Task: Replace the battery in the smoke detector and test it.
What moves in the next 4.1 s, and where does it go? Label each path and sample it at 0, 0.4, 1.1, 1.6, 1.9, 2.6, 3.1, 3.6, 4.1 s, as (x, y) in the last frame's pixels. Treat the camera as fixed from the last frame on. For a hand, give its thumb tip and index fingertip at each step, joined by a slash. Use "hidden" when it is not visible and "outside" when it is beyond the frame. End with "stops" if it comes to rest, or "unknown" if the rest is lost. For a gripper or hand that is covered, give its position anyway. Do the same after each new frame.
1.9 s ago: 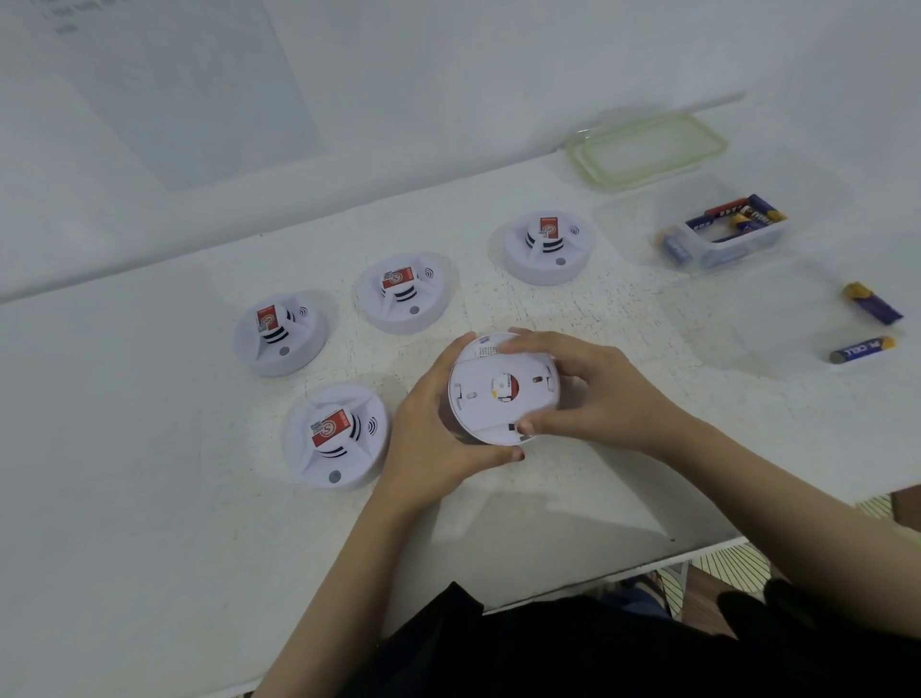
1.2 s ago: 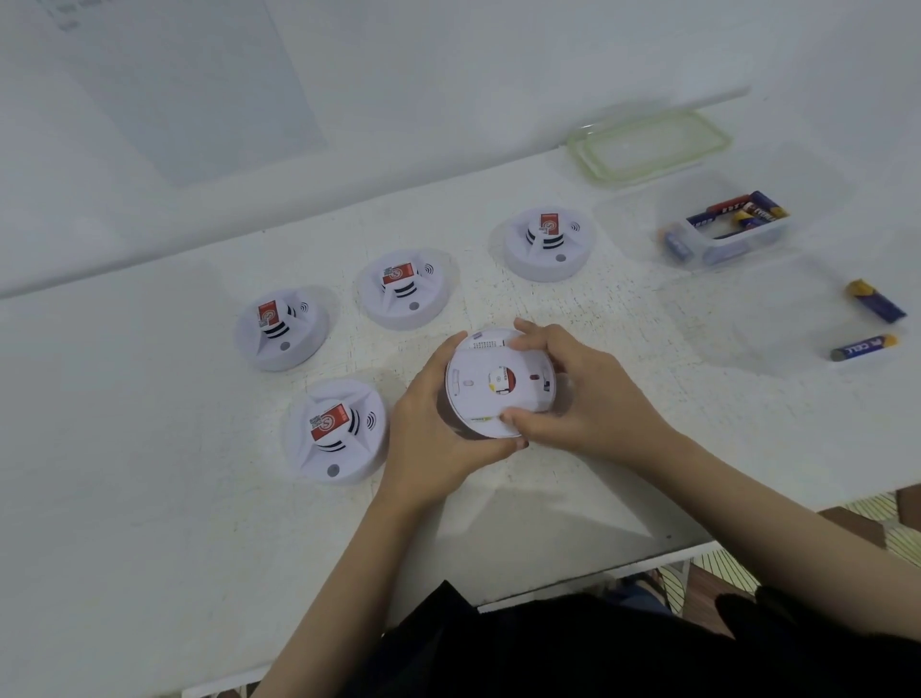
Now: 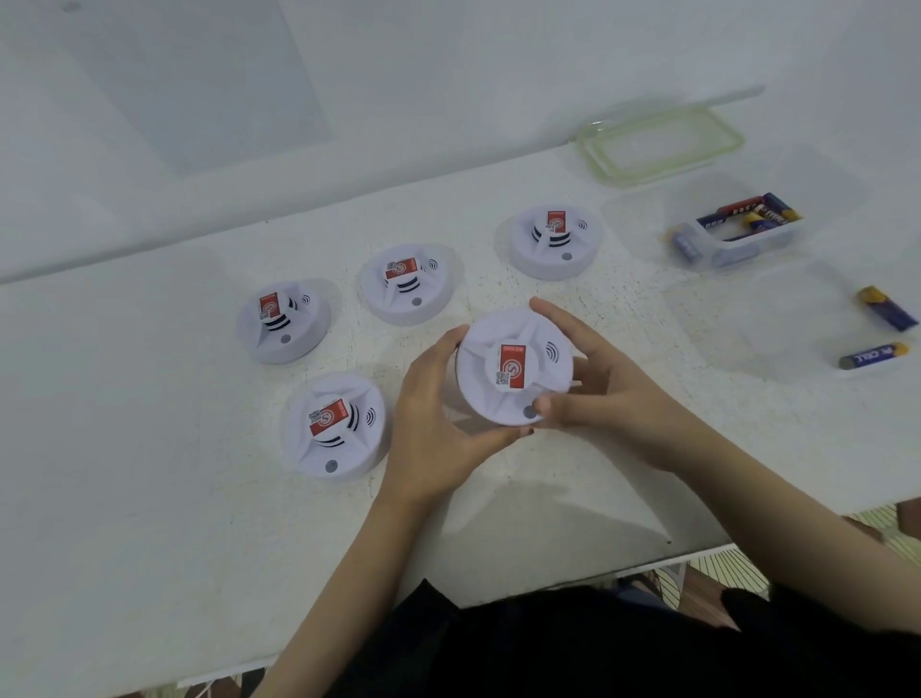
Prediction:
round white smoke detector: (514, 366) (519, 369) (519, 372) (521, 377) (522, 378) (520, 384) stops
left hand: (532, 412)/(469, 331) (534, 419)/(475, 331) (535, 422)/(475, 333) (538, 422)/(479, 335) (539, 422)/(481, 335) (517, 441)/(474, 336) stops
right hand: (534, 405)/(533, 304) (531, 415)/(524, 313) (535, 419)/(522, 317) (533, 422)/(523, 317) (542, 408)/(528, 317) (554, 405)/(528, 323) stops

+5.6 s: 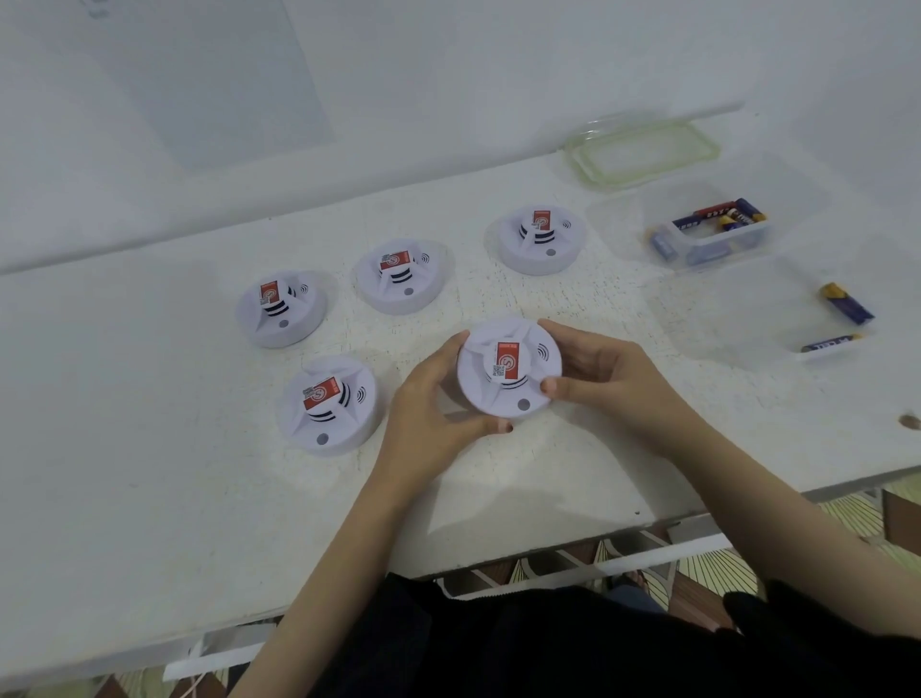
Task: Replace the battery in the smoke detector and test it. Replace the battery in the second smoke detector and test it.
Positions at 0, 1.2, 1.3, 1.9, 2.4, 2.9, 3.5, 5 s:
round white smoke detector: (328, 403) (335, 403) (333, 402) (382, 345) (415, 373) (434, 372) (440, 382) (353, 422)
white plastic mounting plate: hidden hidden hidden (408, 338) (428, 360) (440, 358) (447, 375) (383, 406)
left hand: (513, 424)/(473, 335) (374, 428)/(290, 368) (364, 430)/(281, 365) (372, 360)/(358, 325) (399, 437)/(382, 313) (421, 432)/(406, 323) (452, 455)/(421, 328) (387, 474)/(346, 369)
right hand: (539, 387)/(525, 324) (382, 419)/(360, 360) (378, 419)/(356, 356) (383, 423)/(380, 266) (446, 438)/(407, 312) (460, 403)/(419, 328) (468, 422)/(416, 349) (399, 438)/(363, 375)

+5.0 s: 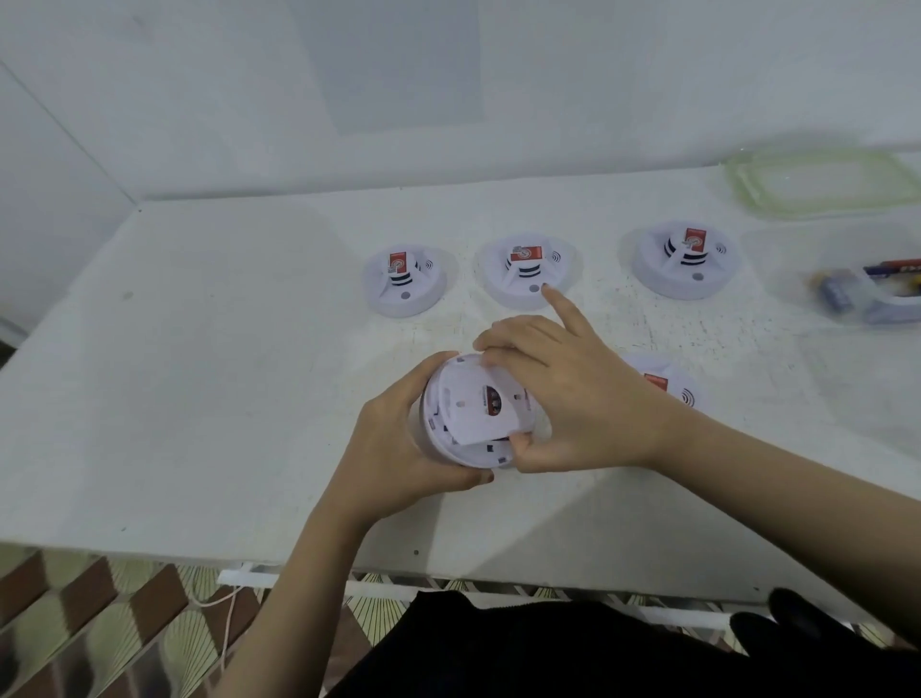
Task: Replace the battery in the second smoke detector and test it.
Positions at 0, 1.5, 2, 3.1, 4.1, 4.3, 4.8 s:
round white smoke detector: (472, 413) (698, 324) (812, 338) (893, 320) outside outside outside
red AA battery: hidden (711, 325) (815, 343) outside hidden hidden hidden
red AA battery: hidden (685, 329) (776, 347) (840, 326) outside outside outside
left hand: (499, 475)/(475, 358) (713, 387)/(682, 257) (846, 404)/(805, 264) outside/(858, 253) outside outside outside
right hand: (511, 440)/(486, 367) (737, 344)/(737, 289) (844, 343)/(878, 304) outside outside outside outside

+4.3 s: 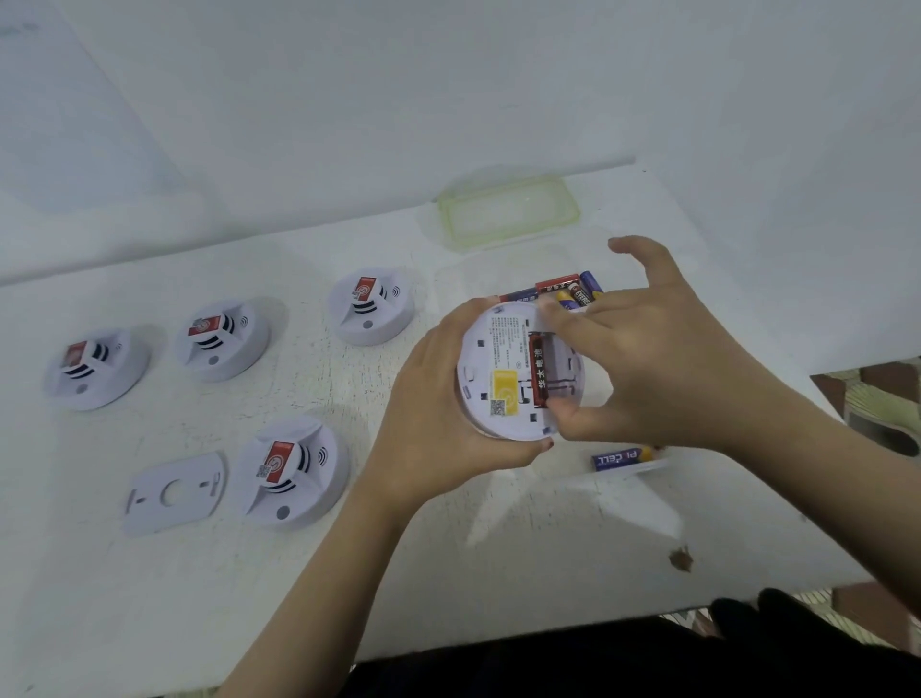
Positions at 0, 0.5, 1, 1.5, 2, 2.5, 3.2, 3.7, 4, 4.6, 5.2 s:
round white smoke detector: (520, 370) (521, 383) (526, 388) (500, 368) (477, 344) (463, 307) (468, 285) (483, 286) (494, 298) (497, 308) (445, 279)
red AA battery: (538, 370) (540, 383) (546, 384) (528, 376) (571, 388) (585, 427) stops
blue and yellow AA battery: hidden hidden hidden hidden hidden (570, 298) (549, 267) (546, 248) (529, 272) (532, 289) (475, 258)
left hand: (552, 433)/(522, 311) (555, 441)/(517, 311) (560, 446)/(536, 319) (530, 433)/(485, 316) (518, 402)/(443, 282) (506, 362)/(425, 252) (509, 335)/(430, 241) (520, 335)/(449, 237) (531, 352)/(464, 243) (544, 349)/(465, 261) (495, 313)/(400, 244)
right hand: (551, 377)/(556, 307) (553, 382)/(563, 342) (551, 403)/(569, 350) (530, 424)/(522, 342) (595, 371)/(578, 389) (575, 272)/(567, 281) (540, 249)/(545, 254) (550, 233)/(549, 210) (539, 263)/(523, 234) (538, 278)/(518, 251) (566, 234)/(535, 229)

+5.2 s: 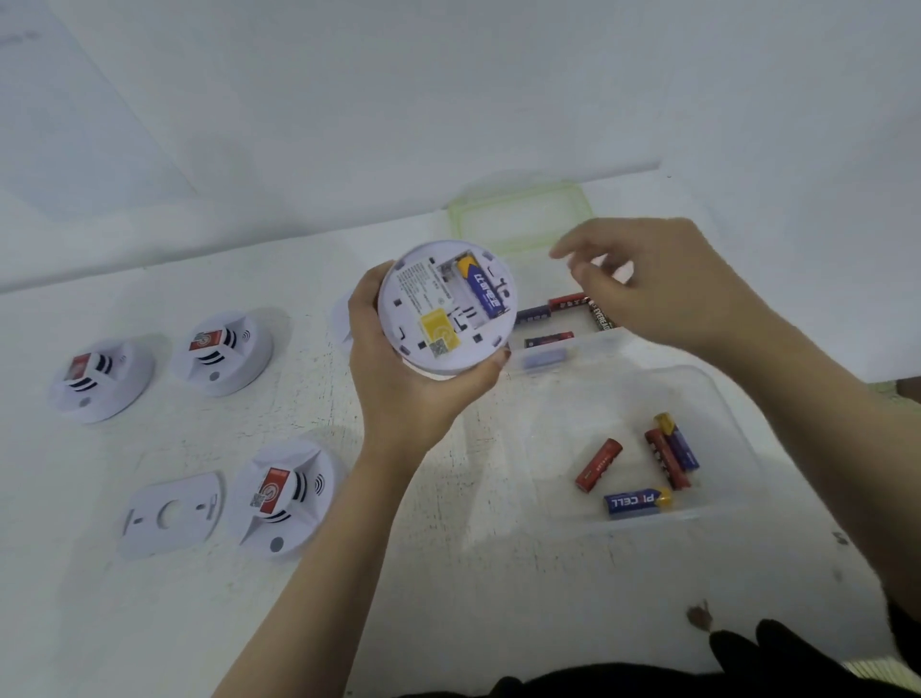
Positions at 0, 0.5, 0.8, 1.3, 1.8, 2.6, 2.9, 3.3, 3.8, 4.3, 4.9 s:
round white smoke detector: (448, 307) (461, 316) (465, 319) (476, 323) (474, 342) (438, 412) (345, 433) (95, 518) outside outside (38, 545)
white plastic mounting plate: (170, 514) (170, 514) (170, 514) (170, 514) (170, 514) (170, 514) (170, 514) (164, 516) (157, 518) (102, 463) (39, 545)
blue and yellow AA battery: (481, 285) (492, 299) (496, 302) (509, 307) (506, 317) (480, 388) (384, 408) (148, 490) (1, 561) (38, 548) hidden
blue and yellow AA battery: hidden (603, 304) (590, 295) (533, 281) (500, 350) (449, 407) (345, 425) (82, 516) outside outside hidden
left hand: (501, 345)/(401, 267) (511, 360)/(417, 271) (511, 369)/(427, 279) (521, 371)/(435, 279) (528, 387)/(439, 298) (494, 482)/(388, 335) (399, 505)/(309, 359) (161, 586)/(67, 454) outside (22, 630)/outside (48, 621)/(29, 492)
right hand: (582, 257)/(548, 251) (642, 284)/(626, 302) (596, 291)/(585, 280) (528, 283)/(526, 249) (500, 367)/(486, 343) (462, 439)/(445, 326) (371, 451)/(351, 349) (168, 449)/(138, 408) (143, 542)/(189, 484) (76, 486)/(142, 459) (25, 583)/(60, 493)

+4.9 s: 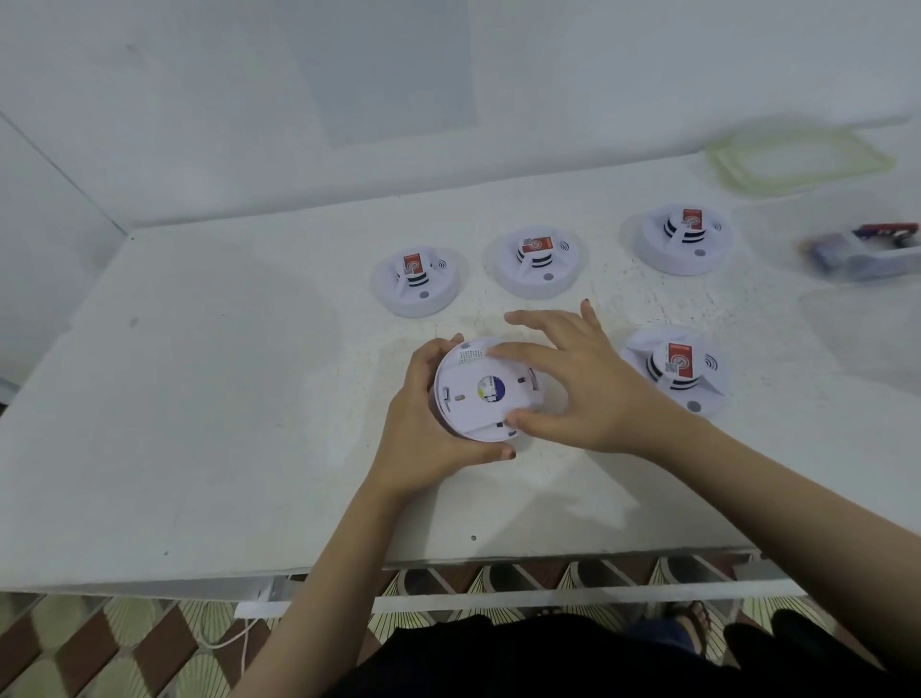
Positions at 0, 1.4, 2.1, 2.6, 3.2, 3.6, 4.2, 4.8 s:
left hand: (515, 451)/(461, 348) (510, 448)/(463, 347) (509, 432)/(464, 347) (518, 446)/(466, 349) (510, 449)/(467, 360) (511, 434)/(470, 348) (514, 431)/(457, 336) (499, 423)/(451, 343)
right hand: (507, 413)/(488, 350) (493, 420)/(477, 358) (486, 419)/(496, 360) (499, 418)/(499, 341) (481, 420)/(518, 371) (481, 414)/(492, 344) (503, 358)/(505, 295) (498, 421)/(495, 321)

